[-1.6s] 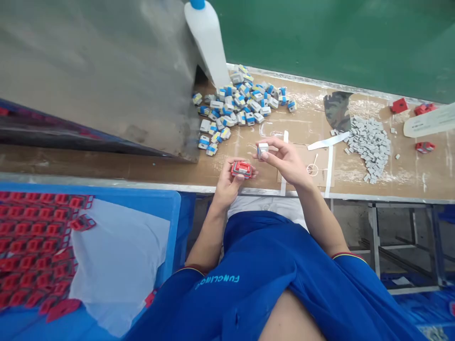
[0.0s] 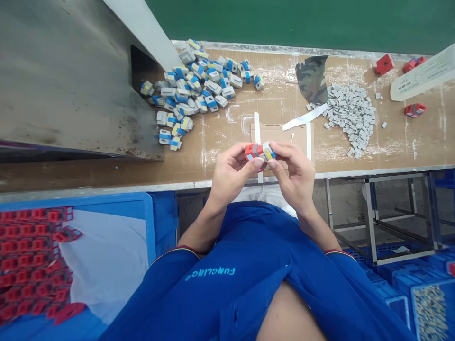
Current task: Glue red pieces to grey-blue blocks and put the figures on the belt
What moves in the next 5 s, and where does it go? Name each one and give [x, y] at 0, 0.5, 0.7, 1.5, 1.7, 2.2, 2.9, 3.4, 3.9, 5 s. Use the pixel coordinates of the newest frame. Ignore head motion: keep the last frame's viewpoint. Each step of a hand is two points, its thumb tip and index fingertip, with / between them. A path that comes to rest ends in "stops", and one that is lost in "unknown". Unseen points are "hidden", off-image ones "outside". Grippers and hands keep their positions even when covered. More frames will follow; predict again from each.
red toy torso piece: [254, 153] [268, 168] [269, 168] [266, 167] [266, 170] [266, 170] [270, 168] [267, 166] [270, 168] [272, 169]
grey-blue block with yellow stripe: [268, 152] [274, 152] [273, 151] [270, 150] [270, 153] [272, 155] [275, 152] [272, 151] [275, 152] [278, 153]
left hand: [268, 160]/[262, 151] [269, 180]/[268, 146] [272, 181]/[271, 145] [263, 178]/[269, 145] [261, 181]/[270, 148] [259, 181]/[269, 149] [266, 178]/[273, 147] [262, 176]/[269, 144] [266, 177]/[272, 144] [268, 182]/[274, 146]
right hand: [265, 164]/[263, 147] [264, 176]/[277, 142] [265, 180]/[276, 143] [270, 179]/[277, 142] [268, 184]/[278, 144] [268, 184]/[276, 148] [272, 179]/[276, 146] [272, 177]/[275, 145] [277, 179]/[279, 147] [280, 180]/[283, 148]

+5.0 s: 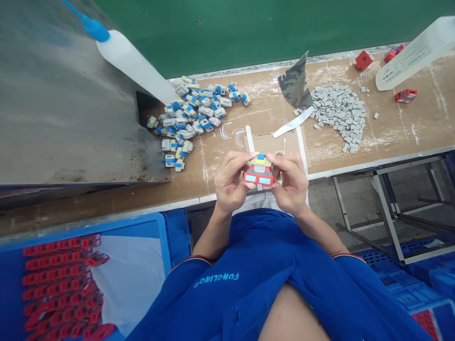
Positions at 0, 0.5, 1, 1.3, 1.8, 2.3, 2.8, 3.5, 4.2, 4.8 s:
red toy torso piece: [259, 176] [257, 176] [254, 175] [252, 175] [254, 179] [262, 172] [253, 172] [246, 169] [244, 171] [244, 172]
grey-blue block with yellow stripe: [261, 161] [259, 158] [255, 158] [253, 159] [256, 162] [263, 156] [253, 156] [245, 154] [244, 157] [243, 157]
left hand: [256, 188]/[258, 155] [254, 187]/[258, 152] [247, 187]/[251, 151] [245, 188]/[248, 152] [248, 190]/[252, 155] [261, 184]/[259, 150] [252, 183]/[250, 150] [239, 182]/[241, 151] [239, 182]/[240, 153] [243, 183]/[242, 153]
right hand: [268, 186]/[265, 156] [265, 186]/[263, 153] [259, 184]/[257, 153] [259, 184]/[255, 154] [262, 188]/[258, 157] [267, 178]/[265, 151] [259, 180]/[256, 151] [249, 178]/[246, 150] stops

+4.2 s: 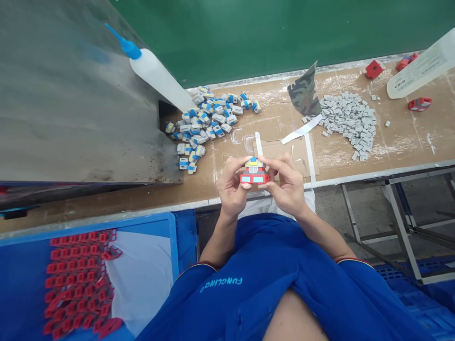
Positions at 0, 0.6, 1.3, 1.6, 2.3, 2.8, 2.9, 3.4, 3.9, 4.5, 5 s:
red toy torso piece: [254, 176] [253, 178] [258, 183] [257, 184] [257, 180] [254, 179] [257, 181] [260, 191] stops
grey-blue block with yellow stripe: [254, 163] [253, 163] [256, 169] [257, 169] [254, 168] [256, 165] [258, 167] [259, 176] stops
left hand: [249, 186]/[250, 159] [253, 188]/[252, 159] [260, 194]/[252, 163] [259, 196]/[254, 165] [259, 194]/[258, 163] [239, 180]/[265, 172] [241, 183]/[269, 176] [241, 190]/[271, 183] [245, 192]/[269, 177] [248, 194]/[265, 180] [249, 194]/[272, 176]
right hand: [257, 183]/[255, 158] [259, 185]/[255, 156] [262, 190]/[257, 162] [263, 192]/[260, 165] [255, 186]/[249, 166] [268, 194]/[273, 160] [261, 198]/[266, 160] [259, 192]/[248, 166] [256, 195]/[243, 175] [255, 193]/[246, 175] [254, 193]/[249, 174]

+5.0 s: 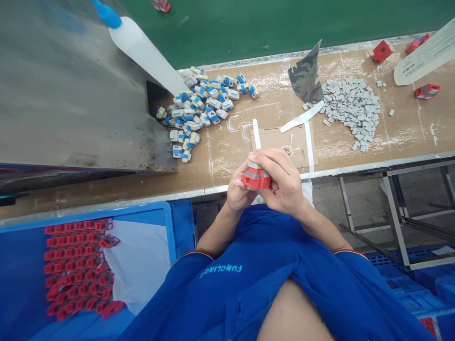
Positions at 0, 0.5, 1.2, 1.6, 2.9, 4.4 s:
grey-blue block with yellow stripe: [254, 165] [255, 168] [260, 158] [262, 159] [263, 159] [257, 157]
left hand: [244, 182]/[269, 165] [242, 183]/[270, 167] [269, 188]/[261, 155] [267, 185]/[262, 151] [265, 184]/[262, 153] [263, 181]/[257, 151]
right hand: [250, 181]/[244, 160] [253, 183]/[247, 163] [263, 178]/[260, 156] [268, 177]/[262, 152] [265, 178]/[263, 159] [260, 175]/[256, 154]

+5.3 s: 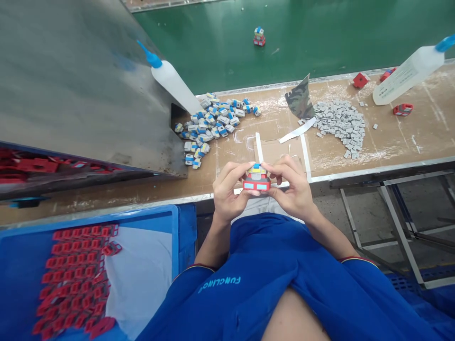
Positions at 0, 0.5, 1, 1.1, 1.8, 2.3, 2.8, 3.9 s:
red toy torso piece: [257, 184] [263, 196] [268, 184] [267, 182] [268, 165] [263, 163] [252, 164] [256, 48]
grey-blue block with yellow stripe: [257, 170] [260, 179] [264, 170] [264, 169] [266, 156] [262, 154] [262, 161] [252, 44]
left hand: [262, 193]/[256, 164] [260, 205]/[257, 171] [262, 195]/[262, 166] [262, 193]/[262, 165] [261, 182]/[263, 157] [258, 177]/[259, 156] [249, 158]/[264, 166] [260, 42]/[254, 37]
right hand: [262, 185]/[256, 166] [262, 199]/[259, 174] [265, 190]/[264, 167] [265, 189]/[264, 165] [266, 178]/[268, 153] [262, 176]/[264, 150] [281, 173]/[280, 153] [316, 161]/[312, 169]

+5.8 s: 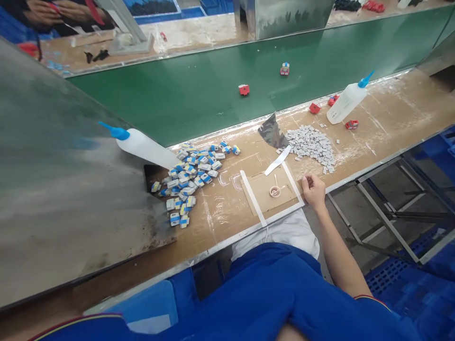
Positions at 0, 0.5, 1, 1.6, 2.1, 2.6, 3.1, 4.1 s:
red toy torso piece: hidden hidden [170, 291] [277, 211] [268, 211] [262, 212] [264, 204] [263, 202]
right hand: [302, 178]/[303, 182] [304, 177]/[305, 181] [305, 175]/[307, 179] [289, 229]/[287, 203] [269, 220]/[267, 203] [271, 223]/[266, 211] [283, 187]/[281, 183] [277, 186]/[277, 189]

